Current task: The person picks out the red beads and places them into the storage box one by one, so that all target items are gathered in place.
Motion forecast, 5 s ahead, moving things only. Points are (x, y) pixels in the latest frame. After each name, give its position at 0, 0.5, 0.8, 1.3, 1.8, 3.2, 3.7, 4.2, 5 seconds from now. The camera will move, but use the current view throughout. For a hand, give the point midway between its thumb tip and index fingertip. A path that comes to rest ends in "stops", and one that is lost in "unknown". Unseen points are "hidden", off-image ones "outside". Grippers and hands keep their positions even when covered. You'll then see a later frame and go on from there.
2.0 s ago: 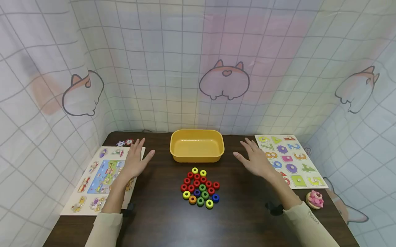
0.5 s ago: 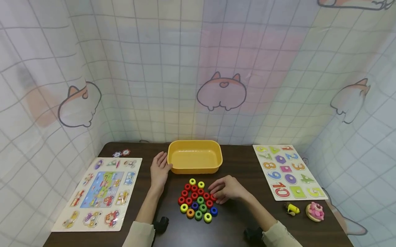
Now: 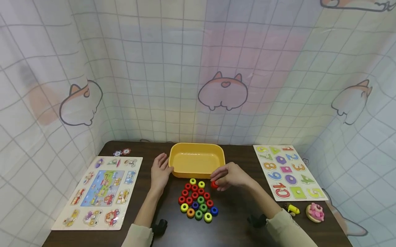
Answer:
red bead: (214, 185) (199, 160) (190, 156) (178, 159) stops
red bead: (207, 196) (207, 196) (207, 196) (207, 196) (207, 196) (207, 196) (209, 195) (202, 173) (187, 158)
right hand: (212, 177) (199, 154) (190, 151) (178, 154) (180, 153) (206, 191) (207, 189) (201, 167) (187, 153)

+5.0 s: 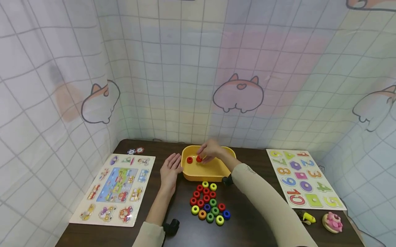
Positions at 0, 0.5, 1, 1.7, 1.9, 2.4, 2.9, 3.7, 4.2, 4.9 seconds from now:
red bead: (200, 188) (200, 188) (200, 188) (200, 188) (200, 188) hidden hidden (204, 196) (202, 173) (203, 159)
right hand: (198, 154) (195, 156) (196, 154) (196, 183) (196, 184) (197, 185) (199, 188) (203, 189) (201, 167) (202, 154)

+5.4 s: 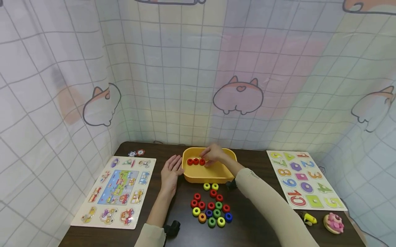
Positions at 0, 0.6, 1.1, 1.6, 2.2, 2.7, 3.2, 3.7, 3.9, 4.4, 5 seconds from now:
red bead: (219, 198) (219, 198) (219, 198) (221, 198) (220, 199) (218, 198) (213, 166) (209, 162) stops
right hand: (202, 156) (207, 162) (214, 184) (216, 190) (217, 194) (214, 190) (211, 161) (208, 158) (207, 158) (210, 157) (218, 186)

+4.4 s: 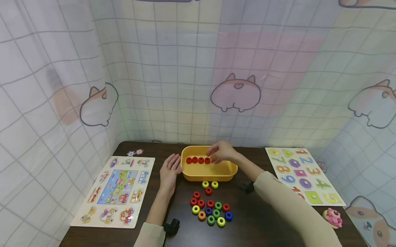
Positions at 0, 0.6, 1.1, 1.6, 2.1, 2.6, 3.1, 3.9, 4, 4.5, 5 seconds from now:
red bead: (226, 207) (226, 207) (226, 208) (225, 202) (216, 169) (215, 158) (213, 160) stops
right hand: (208, 155) (217, 184) (223, 201) (222, 194) (215, 163) (212, 153) (212, 155) (212, 156) (212, 161) (208, 193) (206, 198)

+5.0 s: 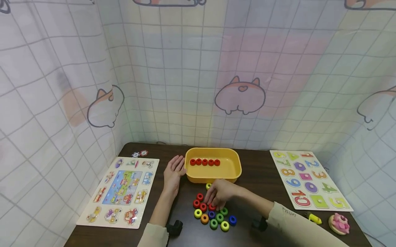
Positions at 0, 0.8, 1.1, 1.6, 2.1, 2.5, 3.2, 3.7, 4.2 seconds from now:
red bead: (212, 207) (199, 168) (195, 166) (193, 169) stops
red bead: (200, 196) (200, 196) (200, 196) (200, 196) (200, 196) (200, 196) (199, 199) (198, 182) (200, 165)
right hand: (209, 200) (197, 164) (194, 162) (192, 164) (192, 162) (195, 187) (196, 193) (195, 176) (198, 160)

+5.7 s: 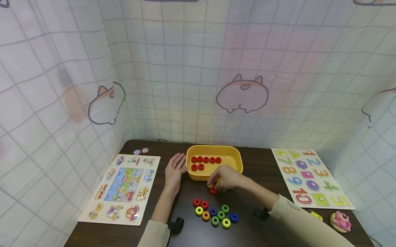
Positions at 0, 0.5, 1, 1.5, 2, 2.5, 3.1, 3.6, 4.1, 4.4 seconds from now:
red bead: (213, 191) (214, 195) (212, 194) (212, 165) (210, 164) stops
right hand: (212, 184) (212, 191) (209, 187) (210, 160) (208, 159) (207, 158) (202, 183) (201, 199) (201, 199) (203, 191)

